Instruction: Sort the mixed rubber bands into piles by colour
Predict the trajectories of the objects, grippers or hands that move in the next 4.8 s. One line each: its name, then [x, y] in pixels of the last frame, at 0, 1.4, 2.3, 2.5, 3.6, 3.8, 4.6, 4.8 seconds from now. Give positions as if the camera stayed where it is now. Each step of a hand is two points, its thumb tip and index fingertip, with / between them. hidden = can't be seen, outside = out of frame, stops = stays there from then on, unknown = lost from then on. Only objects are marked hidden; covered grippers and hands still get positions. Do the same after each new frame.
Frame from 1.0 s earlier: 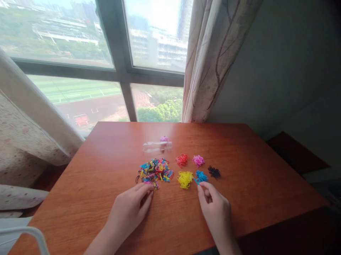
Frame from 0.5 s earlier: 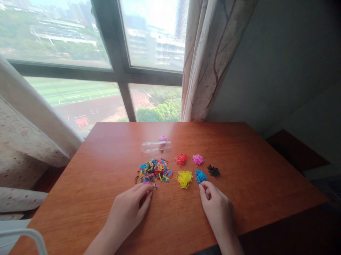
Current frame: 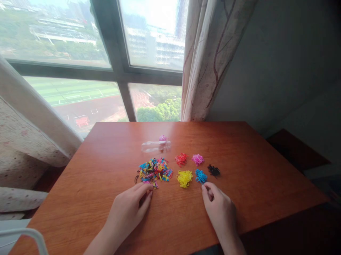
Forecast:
yellow rubber band: [155, 188] [155, 188] [155, 187] [155, 185] [175, 180] [183, 177] hidden hidden
left hand: [149, 193]/[153, 193] [149, 194]/[153, 192] [153, 190]/[154, 189] [153, 188]/[153, 189] [169, 180]/[170, 184] [178, 179]/[179, 182] [133, 185]/[134, 185] [136, 187]/[137, 187]
right hand: [205, 187]/[203, 190] [207, 186]/[205, 188] [176, 195]/[173, 200] [175, 196]/[173, 202] [174, 200]/[172, 206] [175, 200]/[172, 205] [173, 198]/[170, 203] [171, 197]/[167, 200]

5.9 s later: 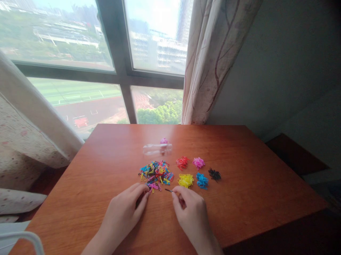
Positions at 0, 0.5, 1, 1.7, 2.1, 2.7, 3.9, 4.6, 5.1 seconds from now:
black rubber band: [169, 191] [219, 179] [216, 177] hidden hidden hidden hidden hidden hidden
pink rubber band: [150, 191] [151, 191] [152, 190] [161, 187] [199, 159] [200, 160] hidden hidden hidden
pink rubber band: hidden hidden hidden hidden hidden hidden [160, 186] [190, 170] [202, 161]
left hand: [148, 195]/[150, 195] [148, 194]/[150, 196] [148, 195]/[149, 196] [153, 190]/[155, 191] [191, 162]/[191, 164] [193, 163]/[194, 163] [149, 196]/[151, 195] stops
right hand: [177, 193]/[172, 196] [223, 179]/[223, 181] [220, 179]/[219, 181] [172, 207]/[170, 214] [173, 206]/[170, 212] [173, 206]/[170, 212] [165, 190]/[162, 192] [194, 176]/[191, 178] [204, 162]/[204, 165]

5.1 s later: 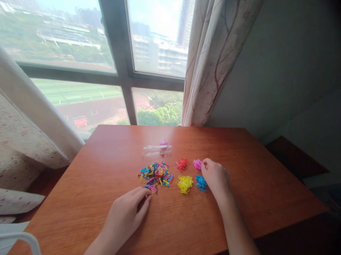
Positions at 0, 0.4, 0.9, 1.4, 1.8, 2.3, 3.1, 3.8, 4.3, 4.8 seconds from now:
black rubber band: hidden hidden [147, 189] [146, 189] [148, 189] [176, 181] [208, 173] stops
left hand: [148, 198]/[151, 200] [149, 197]/[151, 200] [142, 191]/[144, 184] [144, 193]/[144, 193] [146, 194]/[147, 194] [173, 183]/[175, 185] [203, 170]/[205, 169] [148, 191]/[152, 192] [148, 196]/[151, 195] [146, 195]/[150, 192]
right hand: [204, 164]/[203, 167] [200, 169]/[198, 170] [167, 198]/[164, 204] [167, 201]/[165, 206] [168, 201]/[165, 206] [168, 204]/[164, 207] [168, 204]/[164, 206] [202, 185]/[198, 183] [163, 197]/[161, 198] [154, 195]/[153, 195]

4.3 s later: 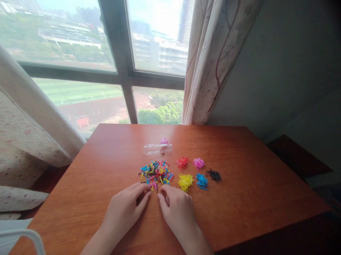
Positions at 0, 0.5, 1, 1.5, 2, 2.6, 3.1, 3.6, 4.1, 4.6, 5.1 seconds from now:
yellow rubber band: [152, 189] [152, 189] [153, 189] [170, 194] [188, 183] hidden hidden hidden hidden hidden hidden
pink rubber band: hidden hidden hidden [155, 188] [155, 188] [155, 188] [154, 191] [196, 165] [201, 163] hidden hidden
right hand: [163, 195]/[161, 197] [155, 193]/[153, 193] [159, 193]/[156, 196] [177, 197]/[174, 203] [192, 184]/[189, 185] [163, 196]/[160, 197] [161, 193]/[157, 195] [199, 168]/[198, 171] [204, 165]/[203, 166] [172, 194]/[168, 198] [167, 195]/[165, 197]

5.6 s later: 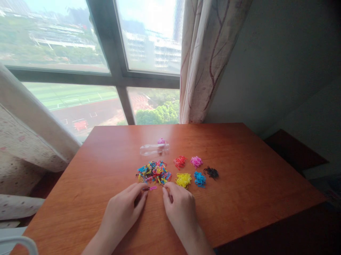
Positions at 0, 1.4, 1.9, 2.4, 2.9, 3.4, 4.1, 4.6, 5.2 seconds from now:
pink rubber band: [153, 188] [156, 188] [190, 162] [199, 159] hidden hidden hidden hidden hidden
blue rubber band: hidden hidden hidden hidden [164, 182] [165, 182] [160, 188] [164, 196] [185, 184]
yellow rubber band: hidden hidden hidden hidden hidden hidden [157, 185] [160, 191] [158, 192]
left hand: [146, 194]/[149, 189] [151, 193]/[154, 192] [185, 164]/[187, 166] [200, 160]/[198, 154] [162, 170]/[164, 169] [138, 187]/[139, 185] [144, 191]/[147, 191] [146, 192]/[152, 189] [146, 192]/[149, 190]
right hand: [168, 189]/[164, 191] [194, 188]/[190, 187] [181, 202]/[174, 203] [180, 203]/[174, 204] [178, 202]/[172, 204] [169, 189]/[167, 187] [166, 192]/[163, 194] [172, 198]/[170, 202] [189, 188]/[188, 193]

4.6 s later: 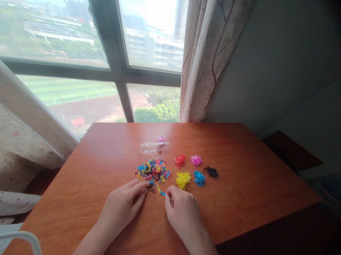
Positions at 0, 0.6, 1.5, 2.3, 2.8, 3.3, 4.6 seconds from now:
blue rubber band: [163, 194] [184, 183] [199, 184] [198, 189] [198, 186] [199, 186] hidden
yellow rubber band: [159, 189] [157, 190] [157, 190] [157, 190] [157, 190] [158, 190] [179, 174]
left hand: [145, 191]/[151, 187] [144, 190]/[148, 188] [145, 190]/[147, 189] [145, 191]/[147, 191] [145, 190]/[147, 190] [157, 194]/[153, 200] [177, 174]/[178, 179]
right hand: [171, 197]/[169, 200] [189, 187]/[187, 192] [201, 183]/[199, 182] [194, 198]/[190, 198] [196, 195]/[191, 192] [172, 195]/[166, 196] [174, 200]/[170, 207]

